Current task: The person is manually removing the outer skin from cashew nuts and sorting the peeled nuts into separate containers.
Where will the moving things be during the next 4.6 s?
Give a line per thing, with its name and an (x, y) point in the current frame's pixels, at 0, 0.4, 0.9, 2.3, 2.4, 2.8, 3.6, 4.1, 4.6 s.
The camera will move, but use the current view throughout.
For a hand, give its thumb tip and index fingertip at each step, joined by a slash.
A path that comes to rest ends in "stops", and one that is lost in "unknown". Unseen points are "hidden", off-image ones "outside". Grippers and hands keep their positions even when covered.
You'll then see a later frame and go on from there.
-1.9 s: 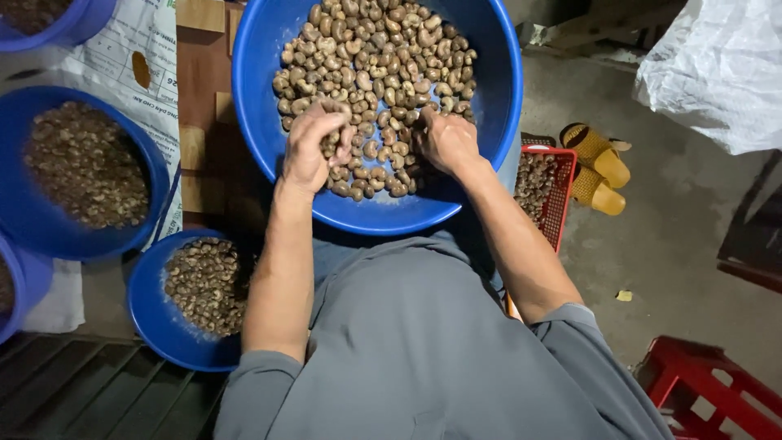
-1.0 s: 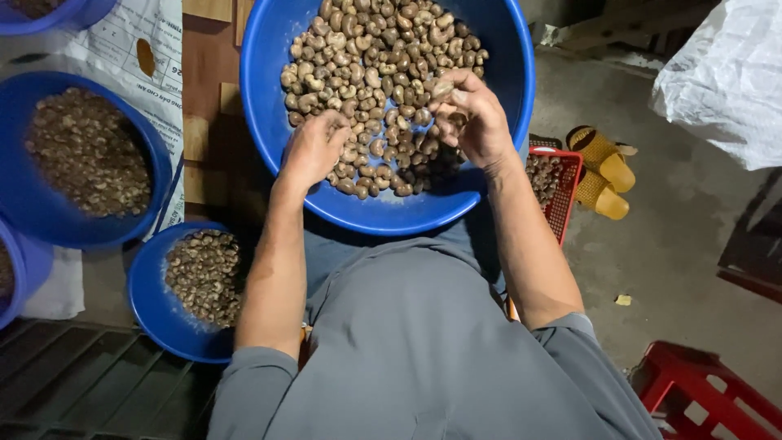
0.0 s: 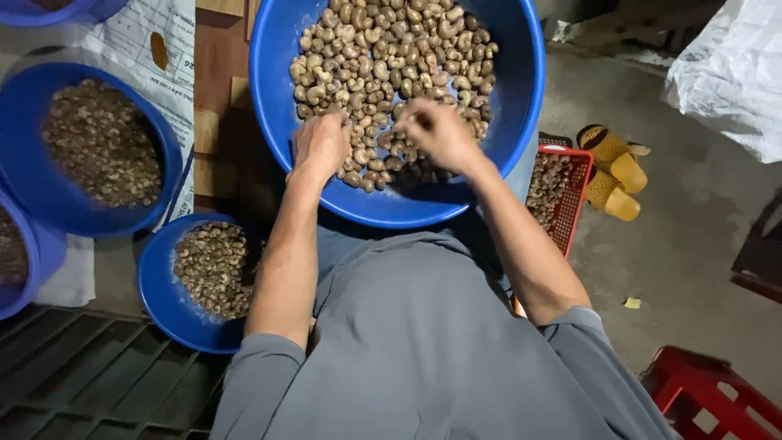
handful of cashew nuts: hidden hidden hidden (324, 150) (321, 150) (322, 146) (328, 138) (318, 127) (321, 122)
left hand: (351, 129)/(347, 126) (357, 133)/(346, 131) (358, 150)/(348, 141) (323, 121)/(326, 128) (312, 125)/(323, 124) (308, 108)/(327, 120) (326, 104)/(338, 106) (311, 93)/(328, 108) (316, 97)/(328, 94)
right hand: (405, 128)/(402, 122) (378, 147)/(373, 139) (375, 149)/(384, 133) (352, 181)/(341, 162) (350, 184)/(341, 161) (359, 165)/(344, 147) (370, 122)/(369, 131) (387, 125)/(391, 125) (368, 173)/(383, 167)

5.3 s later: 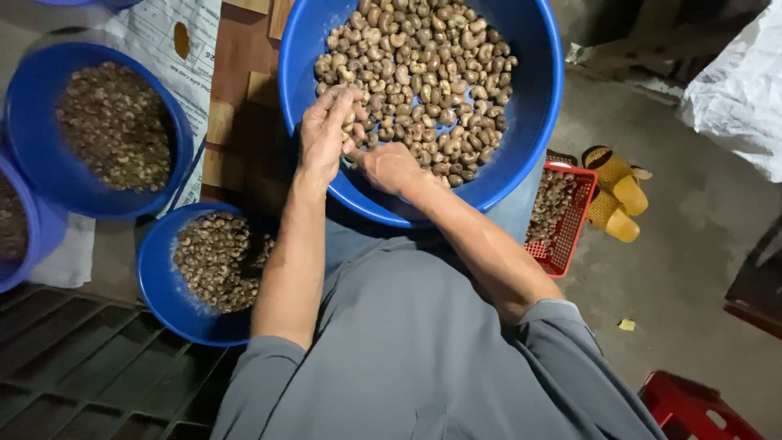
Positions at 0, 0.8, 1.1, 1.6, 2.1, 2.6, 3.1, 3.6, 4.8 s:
left hand: (346, 94)/(358, 98) (357, 104)/(362, 107) (376, 131)/(370, 125) (383, 134)/(382, 126) (379, 126)/(373, 116) (366, 111)/(356, 99) (360, 97)/(344, 81) (372, 109)/(357, 94) (386, 89)/(378, 87)
right hand: (362, 171)/(359, 162) (396, 156)/(393, 139) (410, 150)/(409, 130) (418, 131)/(415, 101) (414, 132)/(409, 101) (415, 139)/(407, 115) (410, 139)/(406, 116) (409, 117)/(400, 96) (400, 100)/(398, 111)

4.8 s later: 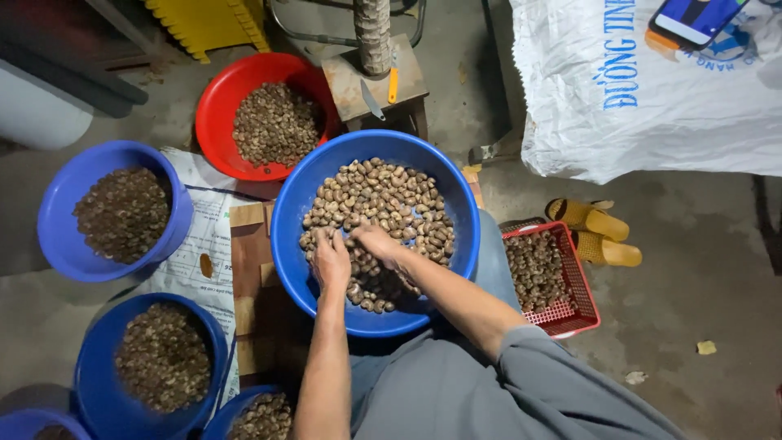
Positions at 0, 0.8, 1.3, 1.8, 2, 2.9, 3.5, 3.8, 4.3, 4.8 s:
handful of cashew nuts: hidden (356, 261) (460, 238) (518, 287) hidden hidden hidden hidden hidden hidden
left hand: (337, 232)/(333, 233) (338, 253)/(339, 244) (308, 279)/(311, 261) (325, 278)/(328, 266) (327, 279)/(328, 267) (296, 258)/(298, 249) (299, 258)/(302, 247) (321, 266)/(319, 256) (315, 247)/(311, 241) (322, 241)/(323, 241)
right hand: (352, 235)/(355, 243) (356, 236)/(355, 251) (466, 207)/(457, 224) (525, 256)/(520, 274) (530, 266)/(525, 279) (413, 238)/(407, 220) (373, 303)/(349, 285) (376, 306)/(367, 289) (382, 286)/(376, 269) (381, 282)/(377, 269)

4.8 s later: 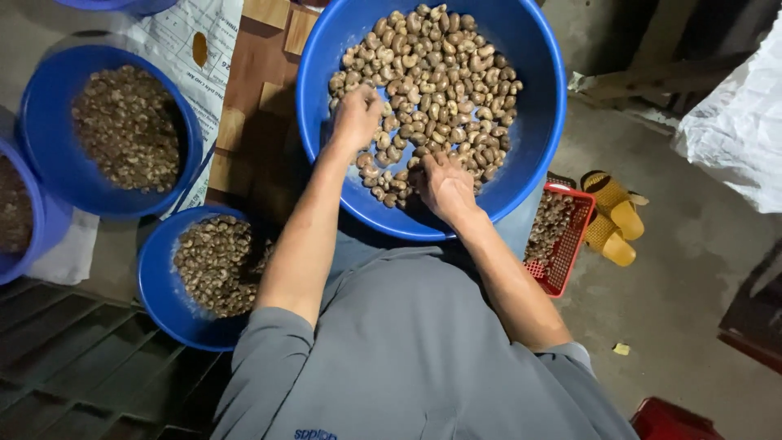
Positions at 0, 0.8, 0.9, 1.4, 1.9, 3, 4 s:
left hand: (377, 102)/(376, 101) (384, 94)/(385, 100) (358, 82)/(367, 81) (352, 91)/(363, 85) (363, 96)/(365, 95) (357, 111)/(357, 114) (350, 75)/(354, 99)
right hand: (419, 180)/(419, 162) (418, 179)/(406, 142) (408, 176)/(406, 140) (383, 183)/(378, 146) (402, 169)/(401, 148) (409, 187)/(405, 154) (388, 152)/(379, 138)

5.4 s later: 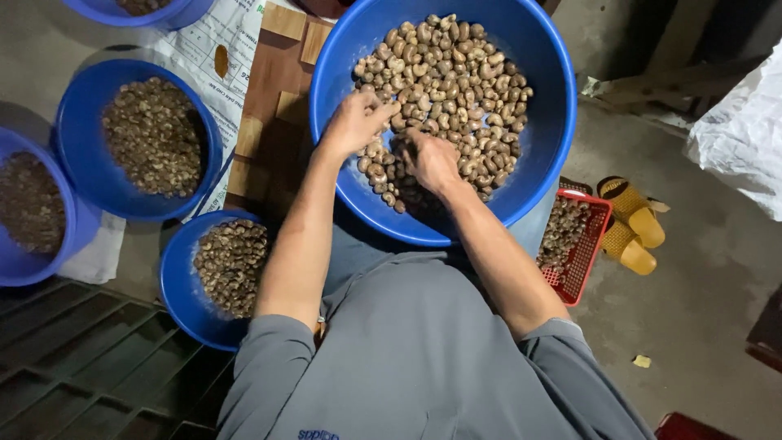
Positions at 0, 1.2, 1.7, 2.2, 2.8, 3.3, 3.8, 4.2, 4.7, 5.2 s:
handful of cashew nuts: hidden hidden (386, 119) hidden hidden hidden hidden hidden hidden (439, 148)
left hand: (388, 110)/(379, 120) (389, 120)/(382, 121) (395, 92)/(397, 94) (404, 130)/(403, 131) (405, 135)/(406, 122) (410, 142)/(417, 128) (415, 150)/(426, 135) (416, 135)/(424, 119) (414, 132)/(422, 115) (437, 112)/(434, 114)
right hand: (405, 152)/(408, 143) (420, 147)/(428, 149) (416, 181)/(414, 157) (437, 165)/(434, 148) (465, 153)/(462, 147) (457, 159)/(460, 153) (465, 161)/(468, 159) (445, 153)/(454, 156) (460, 136)/(456, 142) (455, 118)/(434, 140)

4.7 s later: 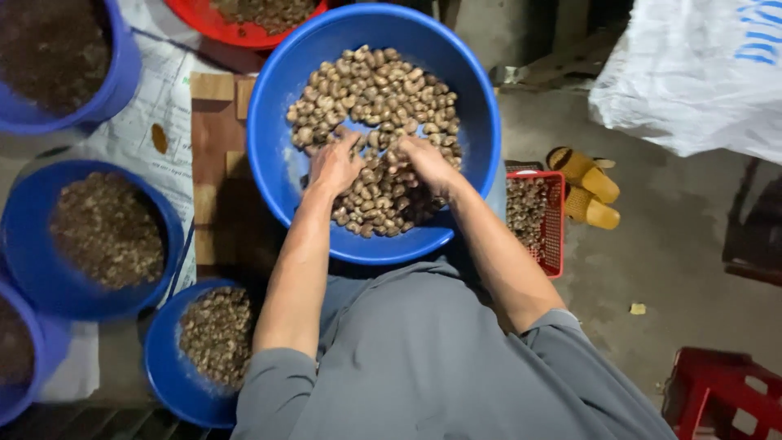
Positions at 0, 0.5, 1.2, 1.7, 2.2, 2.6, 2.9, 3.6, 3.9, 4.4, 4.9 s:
handful of cashew nuts: hidden (379, 166) (433, 173) (533, 222) hidden hidden hidden hidden hidden hidden hidden
left hand: (356, 156)/(360, 138) (367, 135)/(365, 137) (388, 147)/(380, 131) (407, 186)/(391, 160) (400, 189)/(394, 170) (396, 187)/(393, 171) (395, 177)/(387, 173) (382, 164)/(382, 155) (379, 162)/(375, 157) (370, 164)/(376, 140) (373, 164)/(376, 152)
right hand: (397, 150)/(395, 156) (384, 136)/(374, 160) (435, 139)/(424, 152) (536, 198)/(530, 200) (526, 220)/(528, 223) (487, 145)/(485, 131) (394, 143)/(394, 134) (417, 106)/(415, 98) (409, 135)/(400, 114) (391, 193)/(378, 172) (418, 128)/(419, 120)

